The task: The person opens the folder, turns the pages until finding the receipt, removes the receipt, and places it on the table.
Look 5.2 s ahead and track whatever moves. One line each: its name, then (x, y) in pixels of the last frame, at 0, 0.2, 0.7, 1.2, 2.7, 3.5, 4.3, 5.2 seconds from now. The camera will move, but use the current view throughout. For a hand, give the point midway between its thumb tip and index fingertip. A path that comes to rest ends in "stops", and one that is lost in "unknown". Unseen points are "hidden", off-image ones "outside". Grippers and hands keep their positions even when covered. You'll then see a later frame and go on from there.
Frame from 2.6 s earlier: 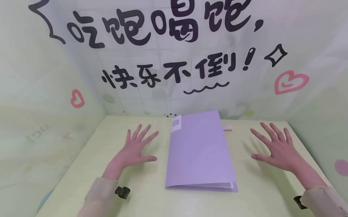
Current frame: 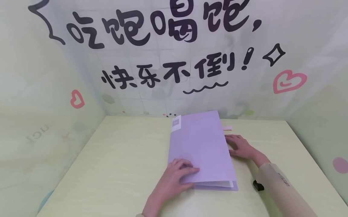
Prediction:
purple folder: (199, 150) (198, 149) (195, 148) (192, 151) (172, 151) (170, 152) stops
left hand: (192, 177) (189, 175) (177, 172) (161, 169) (103, 161) (98, 167) (103, 173) (112, 169)

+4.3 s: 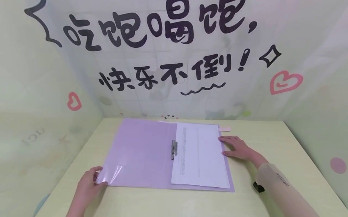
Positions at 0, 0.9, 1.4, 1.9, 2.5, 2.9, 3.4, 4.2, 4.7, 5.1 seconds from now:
white printed page: (200, 154) (200, 154) (200, 154) (200, 154) (200, 154) (200, 154) (200, 154) (200, 153) (200, 150) (201, 147)
left hand: (100, 176) (109, 171) (112, 171) stops
right hand: (216, 145) (216, 145) (216, 144) (213, 130) (213, 131) (212, 132) (212, 133) (212, 130) (210, 124) (202, 115)

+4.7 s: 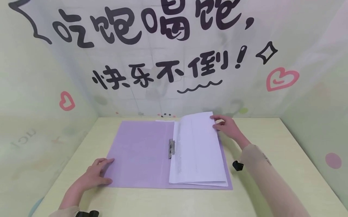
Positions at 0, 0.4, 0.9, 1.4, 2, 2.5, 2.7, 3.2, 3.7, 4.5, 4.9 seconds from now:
white printed page: (197, 149) (198, 146) (191, 143) (172, 143) (158, 147) (152, 150) (151, 150) stops
right hand: (207, 122) (200, 113) (188, 105) (169, 107) (149, 115) (141, 122) (139, 124) (139, 130) (139, 133) (140, 140) (145, 141)

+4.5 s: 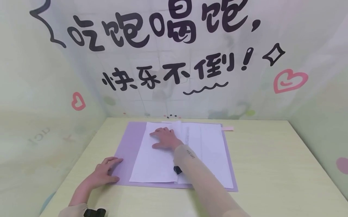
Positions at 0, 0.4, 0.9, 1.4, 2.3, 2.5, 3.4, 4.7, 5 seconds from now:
left hand: (117, 170) (117, 170) (117, 165) (131, 168) (138, 172) (140, 171) (136, 172) stops
right hand: (147, 140) (151, 141) (151, 141) (152, 141) (151, 141) (151, 141) (151, 141) (178, 119) (190, 119)

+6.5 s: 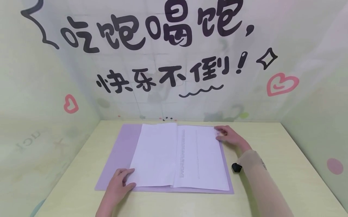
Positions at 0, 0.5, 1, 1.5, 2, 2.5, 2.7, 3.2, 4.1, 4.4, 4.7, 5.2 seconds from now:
white printed page: (199, 157) (199, 156) (200, 157) (199, 157) (200, 157) (200, 156) (200, 155) (200, 153) (191, 149) (185, 149) (178, 149) (163, 151)
right hand: (211, 132) (209, 133) (210, 134) (209, 134) (209, 133) (209, 130) (209, 128) (207, 123) (189, 107) (181, 107) (170, 107) (151, 112)

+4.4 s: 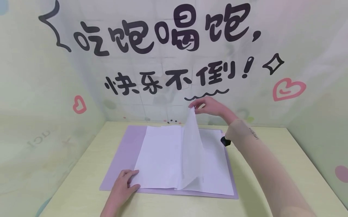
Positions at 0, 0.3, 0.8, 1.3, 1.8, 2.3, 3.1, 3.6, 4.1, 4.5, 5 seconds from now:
white printed page: (191, 151) (184, 151) (169, 153) (159, 154) (156, 157) (157, 158) stops
right hand: (187, 110) (176, 109) (158, 114) (148, 122) (145, 129) (145, 135) (145, 139) (146, 144) stops

